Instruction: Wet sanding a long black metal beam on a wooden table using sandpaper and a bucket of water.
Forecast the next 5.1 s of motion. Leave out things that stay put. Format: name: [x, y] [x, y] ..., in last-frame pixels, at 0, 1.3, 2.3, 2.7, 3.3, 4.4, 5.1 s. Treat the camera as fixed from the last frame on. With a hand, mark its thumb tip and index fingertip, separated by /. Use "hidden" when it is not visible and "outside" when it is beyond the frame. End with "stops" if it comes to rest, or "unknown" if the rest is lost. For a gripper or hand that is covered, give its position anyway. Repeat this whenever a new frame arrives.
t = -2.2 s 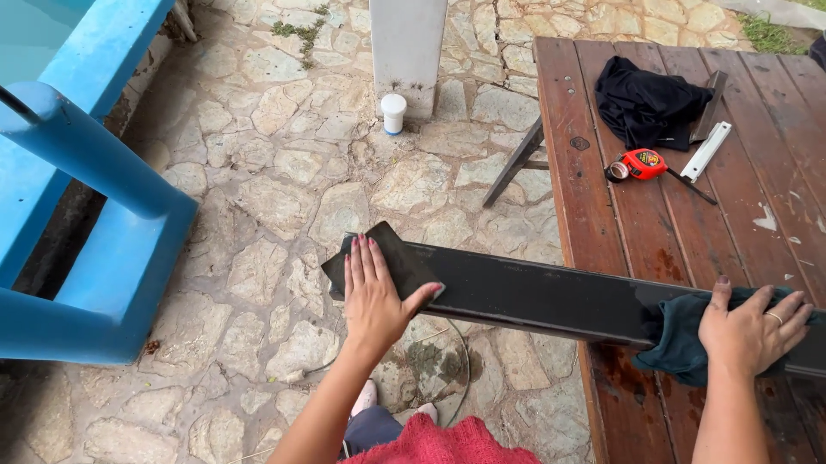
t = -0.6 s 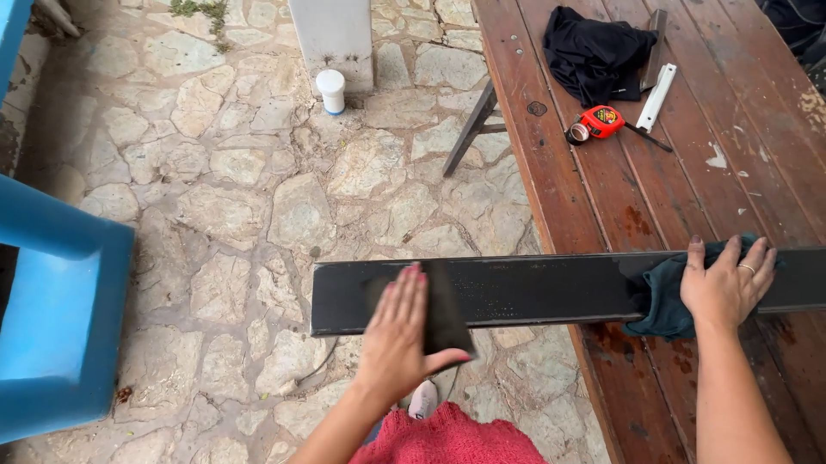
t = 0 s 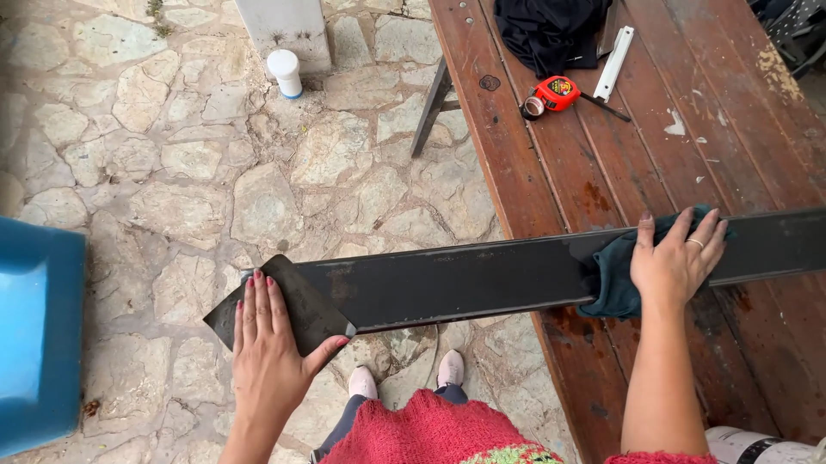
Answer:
dark sandpaper sheet: [279, 313] [451, 280] [421, 296] [448, 287] [490, 316] [463, 280] [490, 309]
left hand: [346, 339]/[267, 279] [526, 333]/[460, 258] [497, 330]/[424, 263] [529, 322]/[452, 257] [553, 358]/[492, 276] [534, 332]/[477, 246] [553, 358]/[506, 265]

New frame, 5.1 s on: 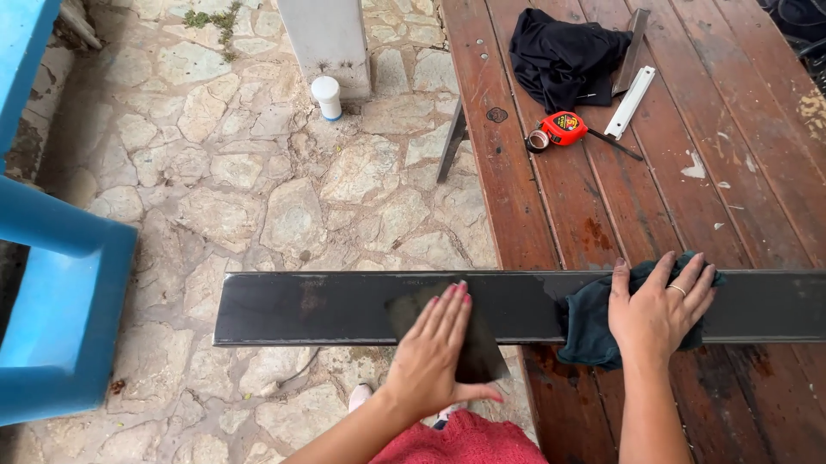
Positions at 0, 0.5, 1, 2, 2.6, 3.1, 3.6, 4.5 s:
dark sandpaper sheet: [448, 335] [443, 291] [497, 291] [488, 306] [455, 345] [403, 349] [273, 322] [249, 310]
left hand: [505, 394]/[470, 292] [508, 366]/[473, 267] [552, 355]/[509, 260] [539, 366]/[492, 272] [500, 395]/[451, 298] [464, 379]/[393, 298] [363, 337]/[284, 285] [333, 306]/[260, 262]

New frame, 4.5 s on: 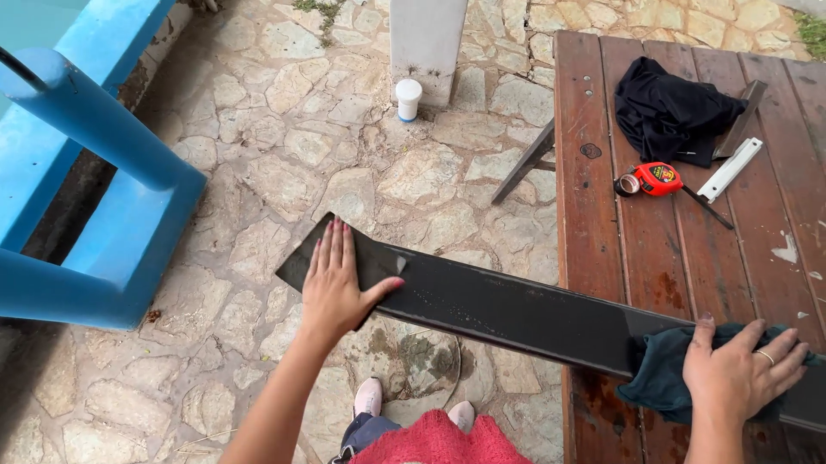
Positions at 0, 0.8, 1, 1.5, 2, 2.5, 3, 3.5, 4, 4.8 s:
dark sandpaper sheet: [339, 267] [481, 337] [355, 267] [390, 259] [442, 284] [414, 303] [324, 278] [355, 265] [442, 272] [443, 276]
left hand: [416, 285]/[358, 226] [523, 387]/[489, 290] [430, 288]/[372, 227] [460, 300]/[405, 228] [489, 337]/[446, 254] [455, 349]/[425, 266] [401, 304]/[345, 239] [430, 302]/[378, 229] [498, 324]/[451, 244] [506, 332]/[460, 247]

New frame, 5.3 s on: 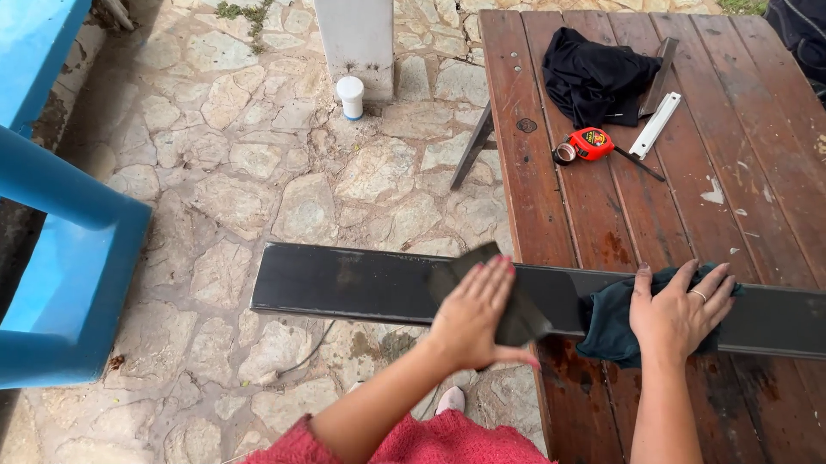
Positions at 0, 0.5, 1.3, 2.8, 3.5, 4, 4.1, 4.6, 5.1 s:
dark sandpaper sheet: [489, 300] [513, 346] [546, 351] [340, 303] [449, 299] [450, 302] [450, 319] [360, 284] [317, 291]
left hand: [528, 375]/[505, 279] [549, 403]/[529, 303] [573, 421]/[568, 311] [420, 316]/[357, 256] [503, 346]/[452, 266] [498, 350]/[445, 270] [496, 351]/[445, 270] [416, 301]/[358, 248] [394, 301]/[329, 249]

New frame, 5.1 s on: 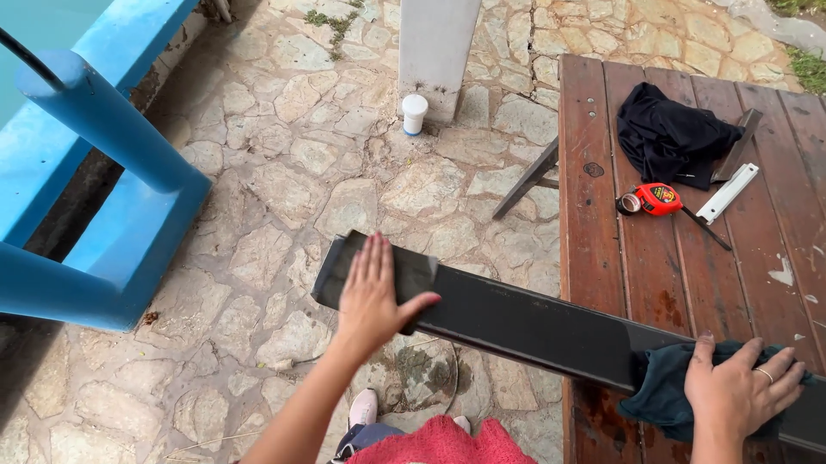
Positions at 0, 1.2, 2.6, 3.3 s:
dark sandpaper sheet: [376, 280] [363, 282] [420, 299] [346, 272]
left hand: [445, 306]/[393, 242] [433, 307]/[379, 245] [481, 351]/[434, 266] [349, 261]/[324, 236]
right hand: [706, 331]/[764, 343] [703, 329]/[758, 343] [704, 331]/[763, 343] [687, 328]/[758, 345]

